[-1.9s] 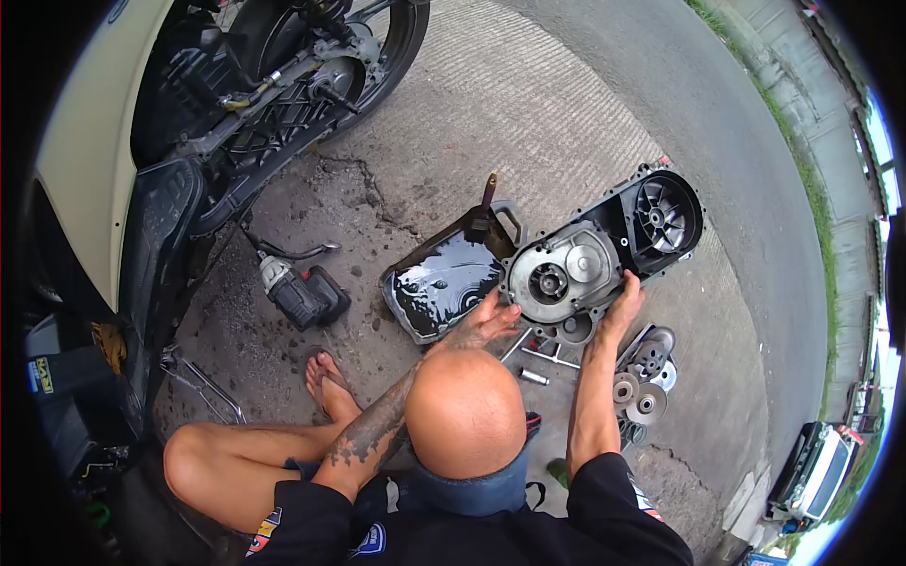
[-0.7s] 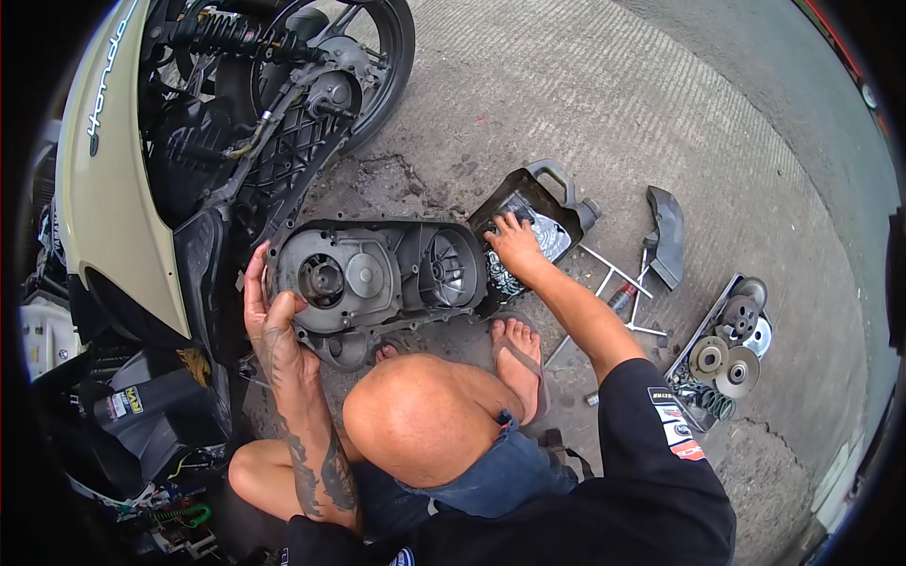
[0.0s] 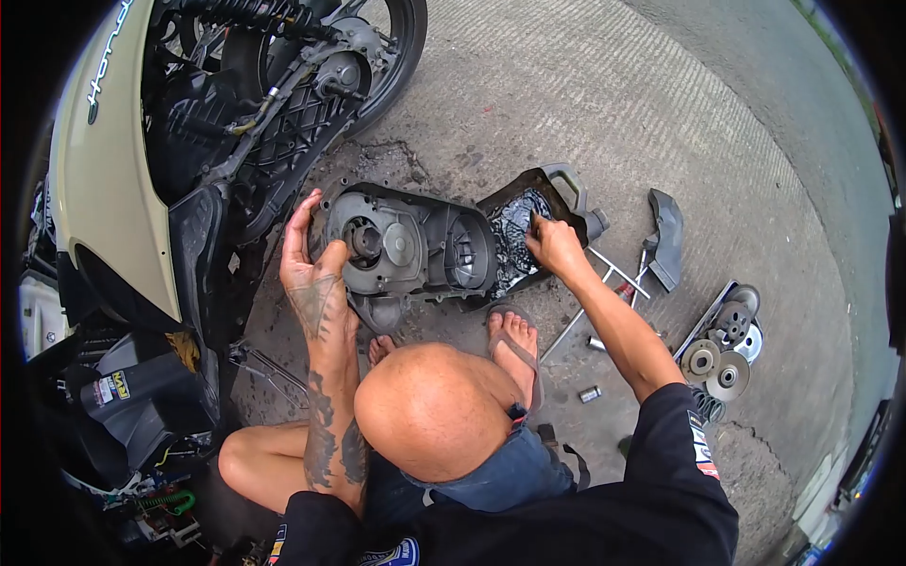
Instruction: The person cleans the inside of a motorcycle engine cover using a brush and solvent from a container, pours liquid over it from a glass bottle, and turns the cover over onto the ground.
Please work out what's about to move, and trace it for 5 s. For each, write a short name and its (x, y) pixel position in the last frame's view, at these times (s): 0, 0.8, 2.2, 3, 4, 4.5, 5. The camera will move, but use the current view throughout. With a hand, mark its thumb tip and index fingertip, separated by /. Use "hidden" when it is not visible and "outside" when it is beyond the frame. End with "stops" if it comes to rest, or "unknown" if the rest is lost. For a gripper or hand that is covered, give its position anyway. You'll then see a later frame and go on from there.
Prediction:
grey metal engine cover: (403, 252) (409, 225) (427, 214) (423, 215) (408, 217) (413, 209) (415, 199)
brush with purple and yellow handle: (535, 226) (496, 220) (527, 199) (497, 208) (498, 224) (496, 220) (491, 204)
left hand: (339, 246)/(314, 192) (353, 179)/(340, 153) (339, 168)/(348, 139) (350, 160)/(354, 140) (352, 169)/(346, 145) (349, 200)/(343, 163) (369, 217)/(342, 171)
right hand: (529, 237)/(532, 224) (503, 232)/(505, 227) (511, 212)/(507, 208) (492, 222)/(487, 212) (502, 239)/(507, 241) (496, 252)/(495, 247) (501, 242)/(496, 239)

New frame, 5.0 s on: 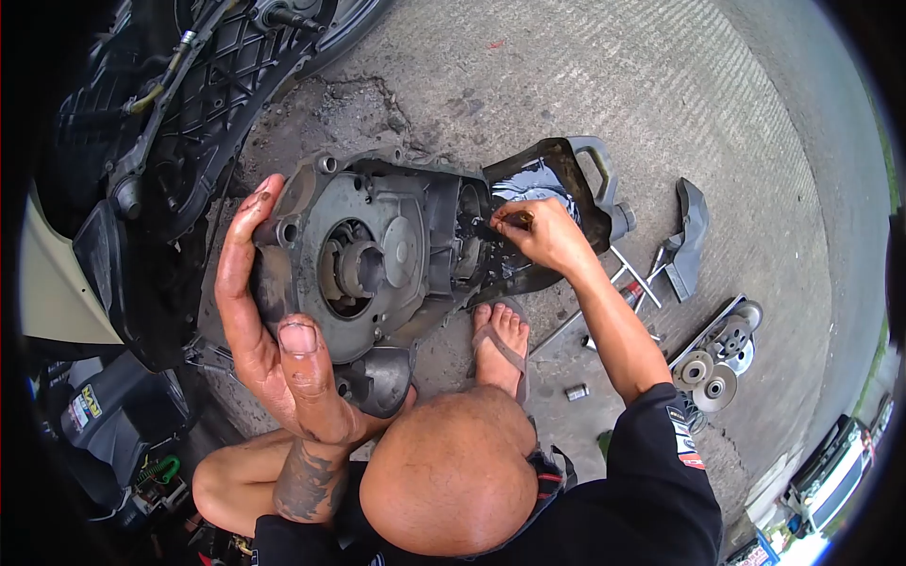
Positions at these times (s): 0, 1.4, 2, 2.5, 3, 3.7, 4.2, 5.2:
grey metal engine cover: (385, 258) (378, 272) (364, 277) (364, 291) (405, 282) (407, 276) (413, 280) (423, 258)
brush with purple and yellow handle: (510, 221) (516, 244) (505, 243) (496, 247) (488, 242) (521, 213) (517, 235) (519, 215)
left hand: (296, 327)/(246, 196) (294, 363)/(250, 221) (297, 368)/(253, 214) (309, 418)/(254, 230) (270, 345)/(240, 212) (267, 294)/(251, 176) (265, 296)/(258, 180) (235, 257)/(247, 155)
right hand: (501, 232)/(496, 224) (512, 264)/(504, 259) (504, 249)/(492, 245) (495, 251)/(487, 244) (481, 246)/(476, 237) (513, 204)/(502, 204) (495, 236)/(489, 229) (504, 222)/(498, 215)

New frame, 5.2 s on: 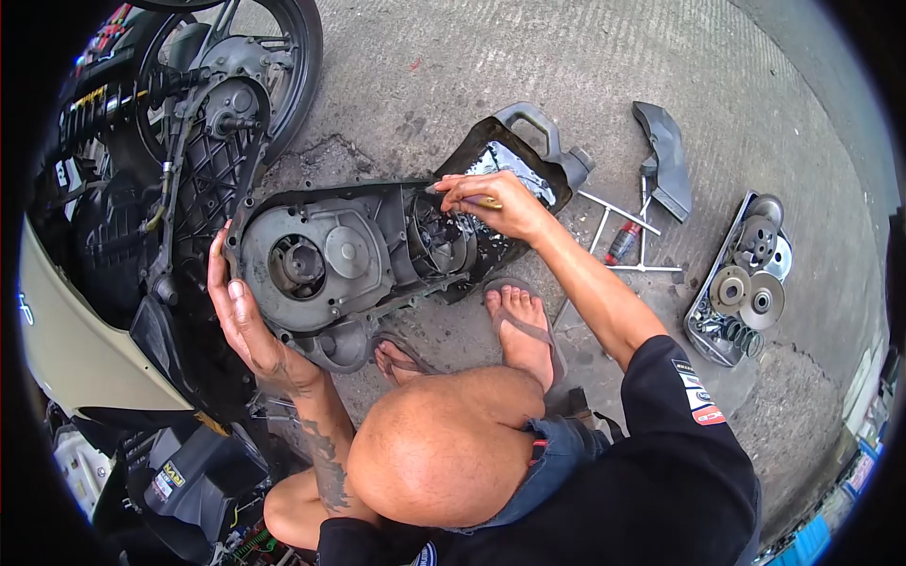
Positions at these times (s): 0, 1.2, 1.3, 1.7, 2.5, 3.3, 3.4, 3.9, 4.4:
grey metal engine cover: (354, 258) (345, 263) (345, 264) (348, 262) (346, 265) (339, 277) (338, 279) (325, 271) (306, 280)
brush with purple and yellow handle: (467, 200) (465, 210) (460, 212) (476, 214) (461, 234) (468, 241) (466, 250) (502, 212) (399, 203)
left hand: (224, 288)/(222, 231) (236, 285)/(226, 229) (236, 286)/(226, 230) (236, 287)/(227, 230) (241, 307)/(227, 248) unknown
right hand: (457, 210)/(448, 207) (452, 208)/(447, 209) (444, 211)/(440, 216) (458, 215)/(456, 217) (448, 260)/(441, 252) (457, 257)/(453, 251) (454, 275)/(447, 268) (496, 218)/(491, 210) (383, 215)/(368, 203)

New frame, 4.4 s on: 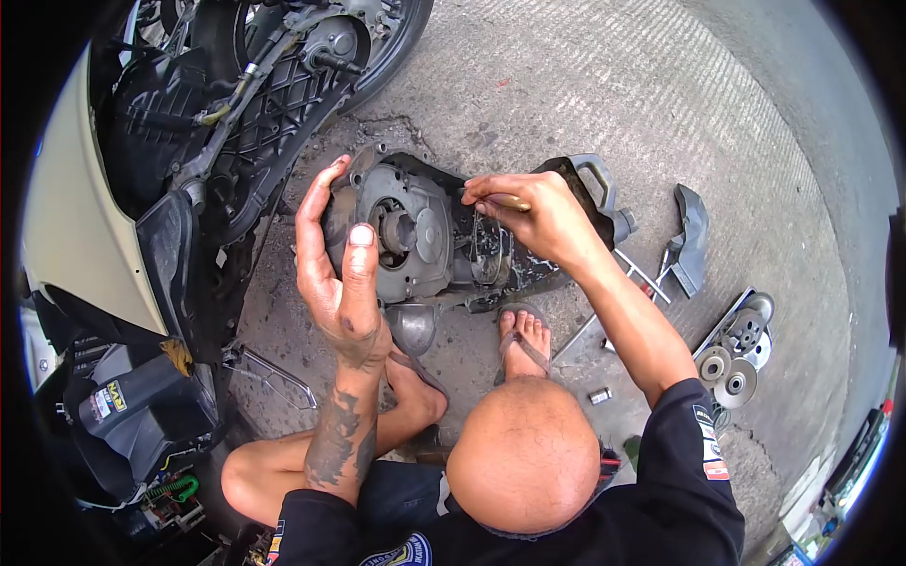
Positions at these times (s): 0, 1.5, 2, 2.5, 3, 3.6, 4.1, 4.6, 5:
grey metal engine cover: (422, 238) (410, 242) (426, 251) (433, 252) (435, 254) (425, 255) (423, 244) (436, 246) (436, 245)
brush with purple and yellow handle: (498, 202) (562, 223) (563, 221) (531, 231) (561, 222) (487, 208) (528, 229) (519, 227) (516, 258)
left hand: (361, 233)/(336, 164) (305, 220)/(330, 156) (313, 227)/(335, 156) (315, 221)/(341, 153) (330, 230)/(349, 157) (311, 220)/(341, 148) stops
right hand: (479, 207)/(469, 190) (557, 219)/(556, 211) (533, 220)/(526, 202) (520, 227)/(518, 222) (551, 225)/(557, 221) (445, 211)/(435, 194) (510, 225)/(500, 218) (514, 217)/(504, 214) (485, 270)/(472, 258)

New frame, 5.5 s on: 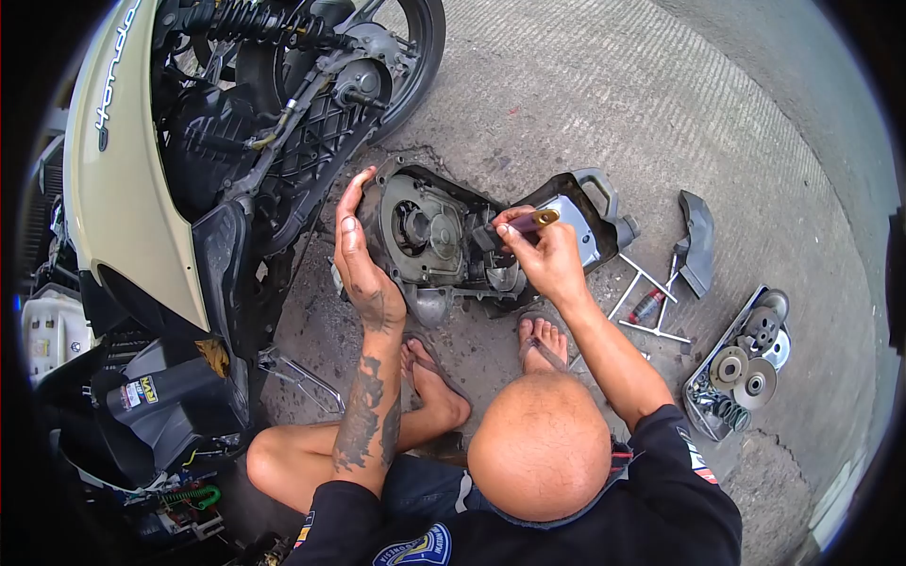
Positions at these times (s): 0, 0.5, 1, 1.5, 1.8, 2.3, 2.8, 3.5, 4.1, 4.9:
grey metal engine cover: (446, 238) (446, 243) (443, 240) (441, 241) (436, 241) stops
brush with purple and yellow handle: (518, 225) (510, 247) (551, 250) (488, 192) (527, 235) (520, 268) (520, 269) (518, 235) (547, 203) (477, 225)
left hand: (342, 220)/(366, 172) (352, 228)/(372, 177) (349, 224)/(372, 173) (371, 232)/(368, 183) (367, 233)/(370, 183) (363, 231)/(365, 185) (365, 230)/(366, 184) (366, 234)/(370, 182) (358, 227)/(367, 182) (343, 213)/(362, 168)
right hand: (500, 230)/(500, 224) (497, 252)/(499, 244) (546, 251)/(549, 245) (480, 205)/(479, 196) (514, 235)/(511, 229) (505, 273)/(499, 265) (518, 280)/(503, 269) (510, 253)/(497, 244) (545, 209)/(534, 206) (476, 241)/(461, 229)

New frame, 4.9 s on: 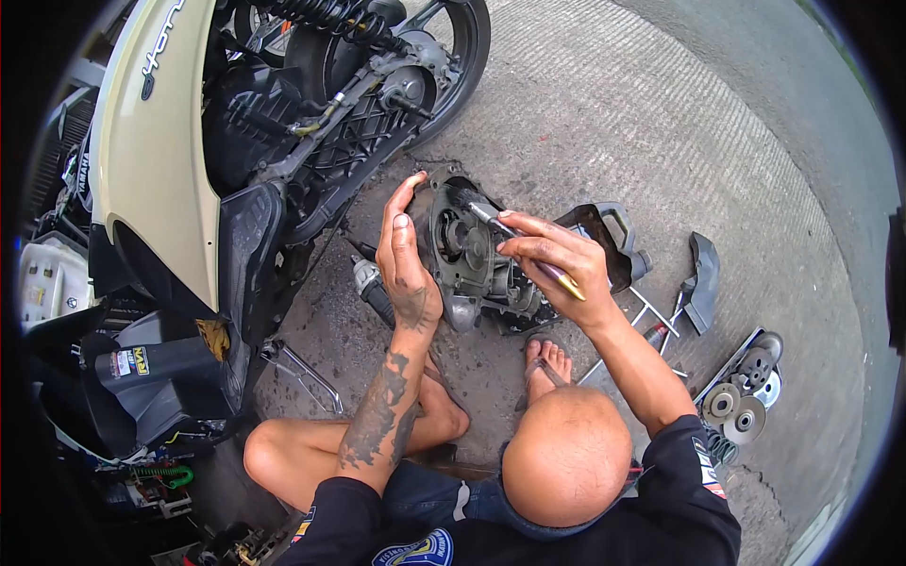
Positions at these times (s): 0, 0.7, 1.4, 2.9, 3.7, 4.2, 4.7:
brush with purple and yellow handle: (521, 243) (519, 235) (516, 258) (530, 289) (518, 276) (555, 276) (534, 224)
left hand: (398, 213)/(418, 172) (403, 225)/(424, 181) (392, 232)/(421, 185) (386, 217)/(418, 175) (381, 216)/(411, 175) (387, 221)/(413, 178) (386, 222)/(415, 181)
right hand: (517, 257)/(507, 245) (518, 244)/(509, 232) (498, 265)/(489, 256) (510, 292)/(499, 282) (502, 275)/(495, 263) (557, 280)/(552, 271) (522, 217)/(513, 210)

